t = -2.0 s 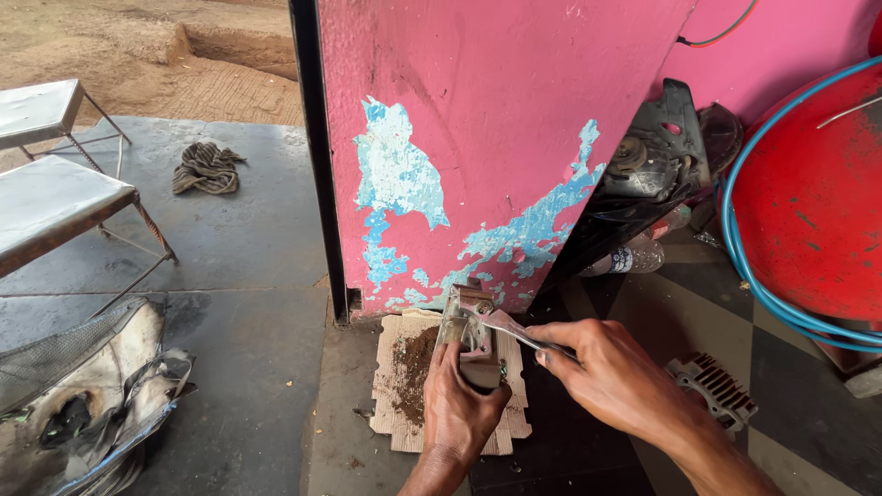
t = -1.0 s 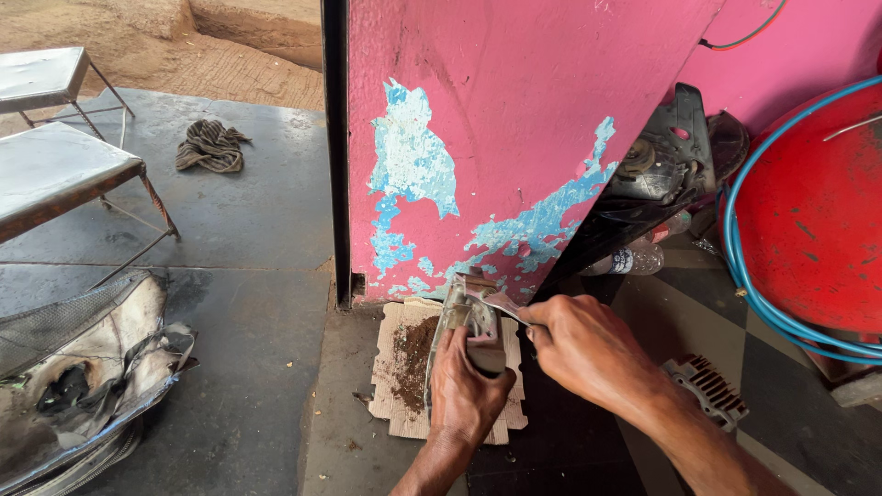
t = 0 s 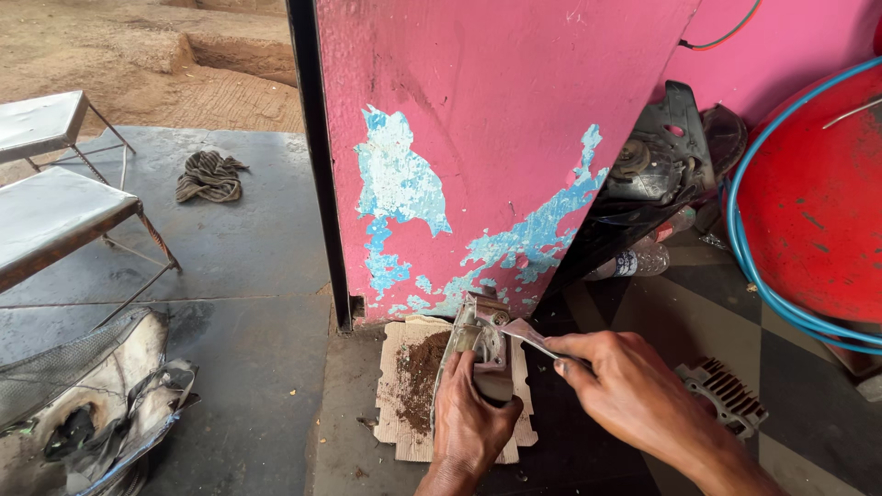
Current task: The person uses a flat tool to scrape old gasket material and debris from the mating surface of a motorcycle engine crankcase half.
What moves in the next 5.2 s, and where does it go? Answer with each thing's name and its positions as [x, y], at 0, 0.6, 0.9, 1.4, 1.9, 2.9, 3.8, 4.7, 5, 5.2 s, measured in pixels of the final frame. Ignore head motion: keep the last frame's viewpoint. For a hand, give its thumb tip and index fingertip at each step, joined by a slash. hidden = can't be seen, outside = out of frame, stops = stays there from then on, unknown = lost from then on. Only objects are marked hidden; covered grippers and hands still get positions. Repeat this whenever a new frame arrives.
grey metal crankcase half: [475, 350] [473, 354] [469, 352] [465, 341] [451, 316] [447, 312] [438, 315] stops
flat metal scraper: [537, 342] [523, 335] [506, 333] [496, 323] [520, 317] [479, 294] [468, 289] [477, 292] stops
left hand: [513, 400]/[485, 365] [511, 399]/[482, 362] [503, 390]/[472, 357] [495, 375]/[460, 338] [484, 346]/[441, 309] [484, 340]/[450, 318] [473, 339]/[442, 316] [479, 343]/[449, 326] stops
right hand: [548, 358]/[541, 329] [540, 352]/[529, 338] [524, 350]/[518, 334] [506, 338]/[498, 330] [535, 338]/[531, 320] [496, 302]/[484, 291] [485, 298]/[487, 290] [497, 303]/[486, 291] [495, 301]/[484, 292] [488, 303]/[480, 292]

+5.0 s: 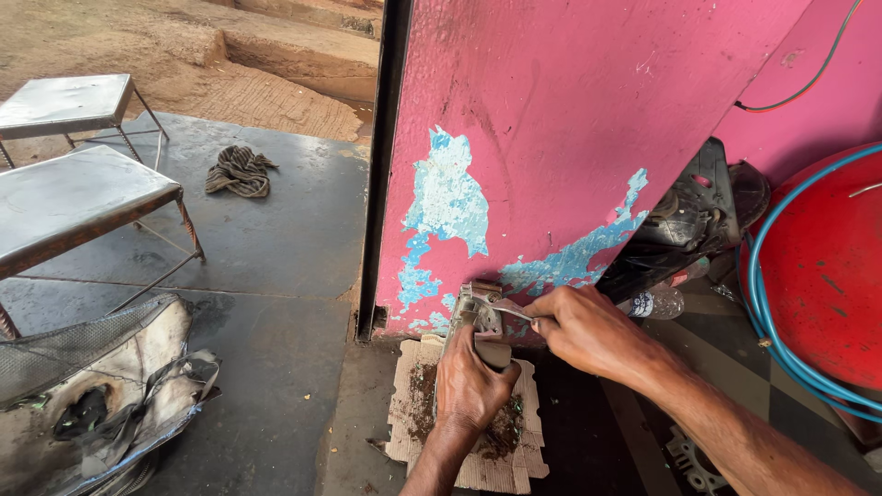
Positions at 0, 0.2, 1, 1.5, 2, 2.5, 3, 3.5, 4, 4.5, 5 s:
flat metal scraper: [521, 314] [520, 315] [517, 307] [531, 288] [518, 314] [517, 318] [514, 306] [507, 308] [537, 303] [522, 315] [516, 309]
left hand: [512, 364]/[481, 343] [513, 365]/[479, 340] [507, 361]/[472, 318] [513, 364]/[488, 338] [508, 363]/[481, 338] [507, 364]/[475, 328] [508, 361]/[476, 331] [506, 361]/[474, 329] [514, 364]/[482, 337] [516, 366]/[482, 342] [516, 363]/[479, 333]
right hand: [539, 324]/[526, 314] [532, 326]/[522, 314] [531, 317]/[525, 311] [545, 303]/[538, 292] [534, 324]/[523, 313] [533, 328]/[519, 318] [530, 317]/[517, 310] [523, 321]/[521, 312] [552, 317]/[545, 310] [534, 325]/[525, 314] [535, 319]/[521, 313]

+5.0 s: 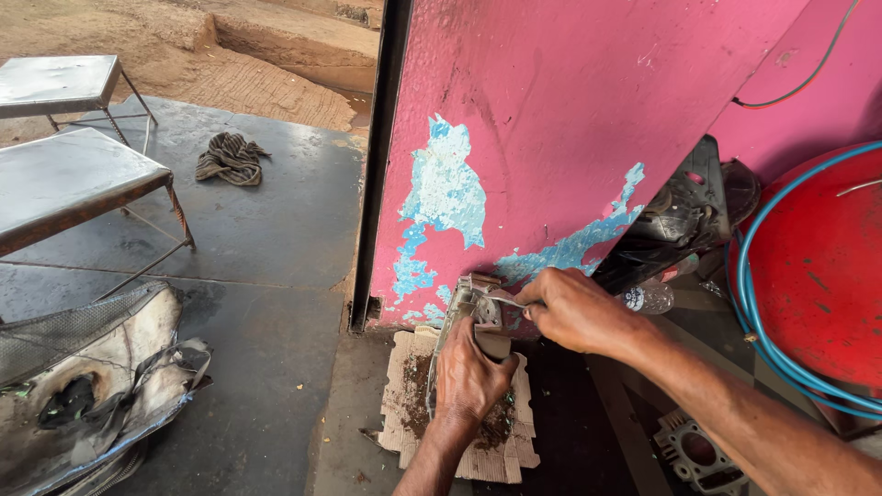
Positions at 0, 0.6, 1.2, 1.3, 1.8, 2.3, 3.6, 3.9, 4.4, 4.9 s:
flat metal scraper: [515, 302] [538, 304] [518, 307] [520, 305] [515, 304] [518, 305] [518, 304] [514, 303] stops
right hand: [535, 312]/[520, 306] [554, 313]/[545, 302] [534, 319]/[523, 307] [531, 317]/[525, 304] [533, 317]/[520, 305] [532, 318]/[518, 308] [533, 316]/[522, 304] [530, 315]/[518, 299] stops

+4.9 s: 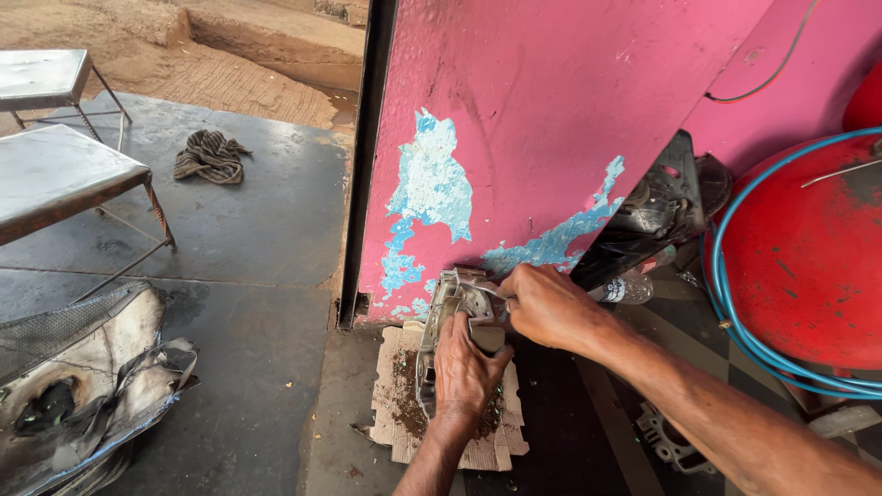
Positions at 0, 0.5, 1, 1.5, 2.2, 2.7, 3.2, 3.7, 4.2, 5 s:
flat metal scraper: [496, 292] [517, 281] [514, 297] [497, 295] [491, 287] [487, 285] [497, 288] stops
left hand: [508, 349]/[473, 321] [515, 352]/[477, 324] [523, 337]/[478, 322] [516, 344]/[480, 328] stops
right hand: [512, 304]/[505, 291] [528, 297]/[525, 281] [528, 308]/[520, 293] [511, 306]/[506, 294] [514, 300]/[501, 299] [508, 295]/[499, 288] [514, 303]/[504, 292] stops

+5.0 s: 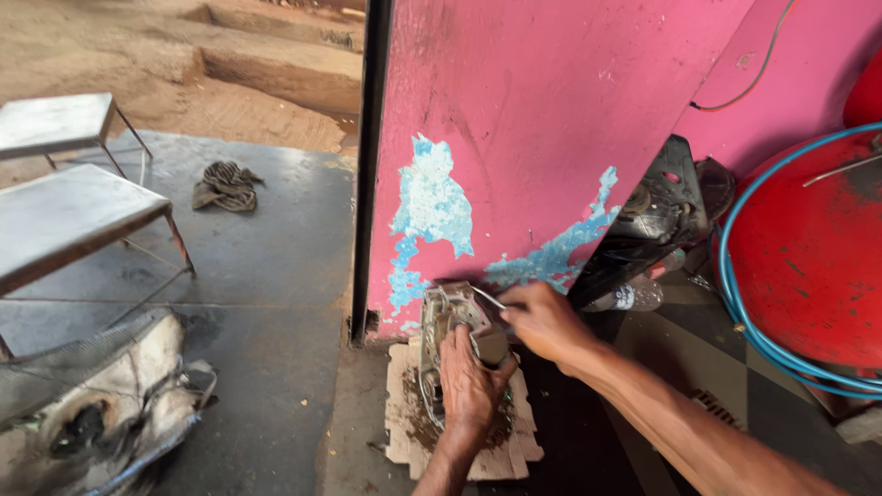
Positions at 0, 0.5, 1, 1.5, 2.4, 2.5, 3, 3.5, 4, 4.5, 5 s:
grey metal crankcase half: [463, 350] [462, 347] [462, 344] [464, 340] [462, 340] [465, 337] [463, 328] [471, 342] stops
flat metal scraper: [495, 300] [506, 309] [497, 298] [504, 293] [494, 297] [498, 298] [527, 297] [509, 306] [502, 303] [494, 299] [492, 300]
right hand: [504, 316]/[499, 309] [519, 319]/[512, 309] [525, 307]/[506, 302] [523, 302]/[508, 290] [511, 309]/[503, 300] [509, 310]/[501, 299] [540, 319]/[523, 298] [526, 322]/[508, 310] [518, 310]/[505, 303] stops

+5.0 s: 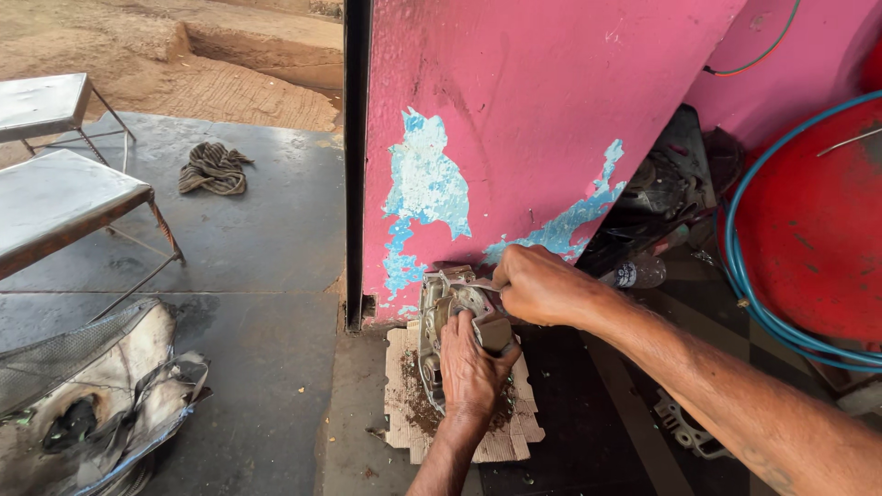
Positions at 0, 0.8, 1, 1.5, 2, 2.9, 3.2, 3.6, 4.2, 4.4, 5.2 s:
flat metal scraper: [491, 287] [477, 281] [487, 281] [498, 293] [491, 284] [512, 293] [508, 295] [503, 288] [496, 284] [497, 287] [486, 264]
right hand: [521, 295]/[500, 289] [505, 291]/[498, 293] [502, 296]/[499, 294] [514, 303]/[504, 294] [515, 291]/[499, 281] [530, 305]/[520, 293] [525, 306]/[514, 296] [523, 295]/[514, 286] [518, 296]/[513, 287] [524, 297]/[520, 290] [499, 275]/[487, 261]

